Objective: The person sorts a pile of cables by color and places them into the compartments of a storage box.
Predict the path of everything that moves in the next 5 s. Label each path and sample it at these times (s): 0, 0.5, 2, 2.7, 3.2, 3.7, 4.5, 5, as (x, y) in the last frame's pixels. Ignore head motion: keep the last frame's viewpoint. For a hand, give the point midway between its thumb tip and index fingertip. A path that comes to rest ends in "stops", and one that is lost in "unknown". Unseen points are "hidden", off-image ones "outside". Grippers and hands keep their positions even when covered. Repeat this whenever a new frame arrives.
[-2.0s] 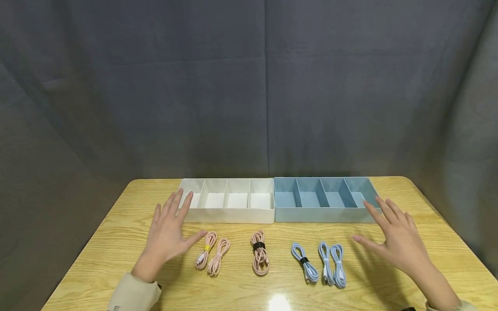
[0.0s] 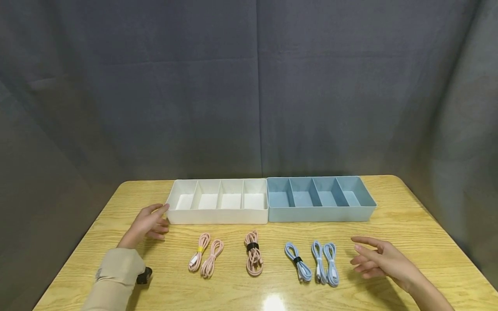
coiled light blue cable: (331, 263) (331, 263) (330, 269) (331, 261) (330, 252) (329, 241) (323, 225) (319, 216)
right hand: (349, 237) (337, 244) (326, 248) (328, 239) (327, 231) (327, 221) (322, 208) (319, 200)

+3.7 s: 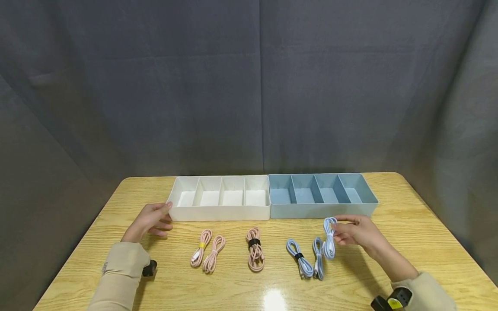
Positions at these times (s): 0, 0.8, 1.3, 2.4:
coiled light blue cable: (330, 238) (324, 222) (320, 213) (309, 195)
right hand: (329, 218) (323, 205) (320, 197) (312, 182)

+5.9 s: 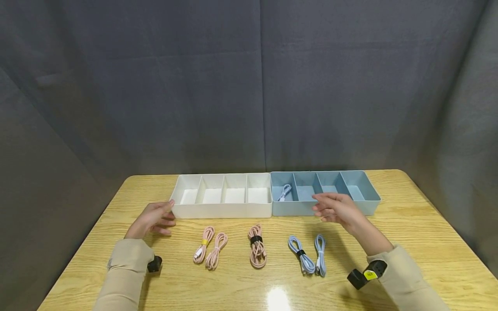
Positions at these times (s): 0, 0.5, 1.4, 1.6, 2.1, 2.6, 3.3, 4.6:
coiled light blue cable: (320, 255) (320, 255) (320, 255) (320, 255) (320, 255) (320, 255) (319, 255) (319, 238)
right hand: (311, 194) (317, 201) (322, 217) (323, 219) (322, 223) (317, 230) (314, 235) (317, 218)

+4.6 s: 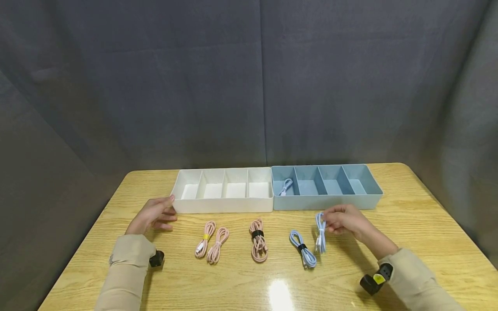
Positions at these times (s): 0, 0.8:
coiled light blue cable: (321, 232) (320, 210)
right hand: (318, 213) (320, 192)

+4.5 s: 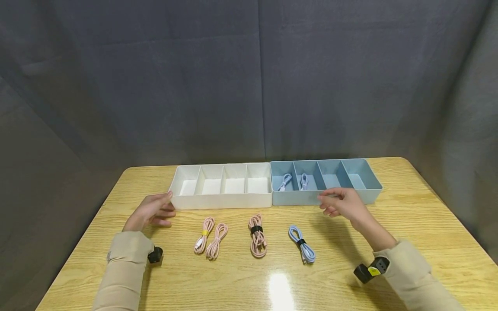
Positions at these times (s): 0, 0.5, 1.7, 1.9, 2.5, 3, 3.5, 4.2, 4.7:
blue cable with black strap: (301, 244) (301, 244) (301, 244) (301, 244) (302, 242) (300, 239) (305, 233) (311, 223) (318, 208)
right hand: (316, 195) (314, 208) (305, 239) (304, 244) (306, 243) (307, 239) (311, 233) (317, 222) (324, 208)

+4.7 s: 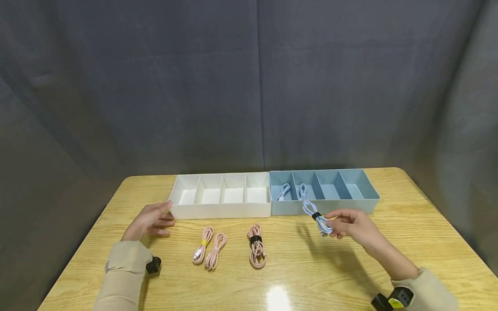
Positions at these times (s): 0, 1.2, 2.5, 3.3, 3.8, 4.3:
blue cable with black strap: (317, 217) (329, 188) (333, 191) stops
right hand: (323, 217) (333, 190) (334, 189) (320, 197) (308, 202) (298, 205)

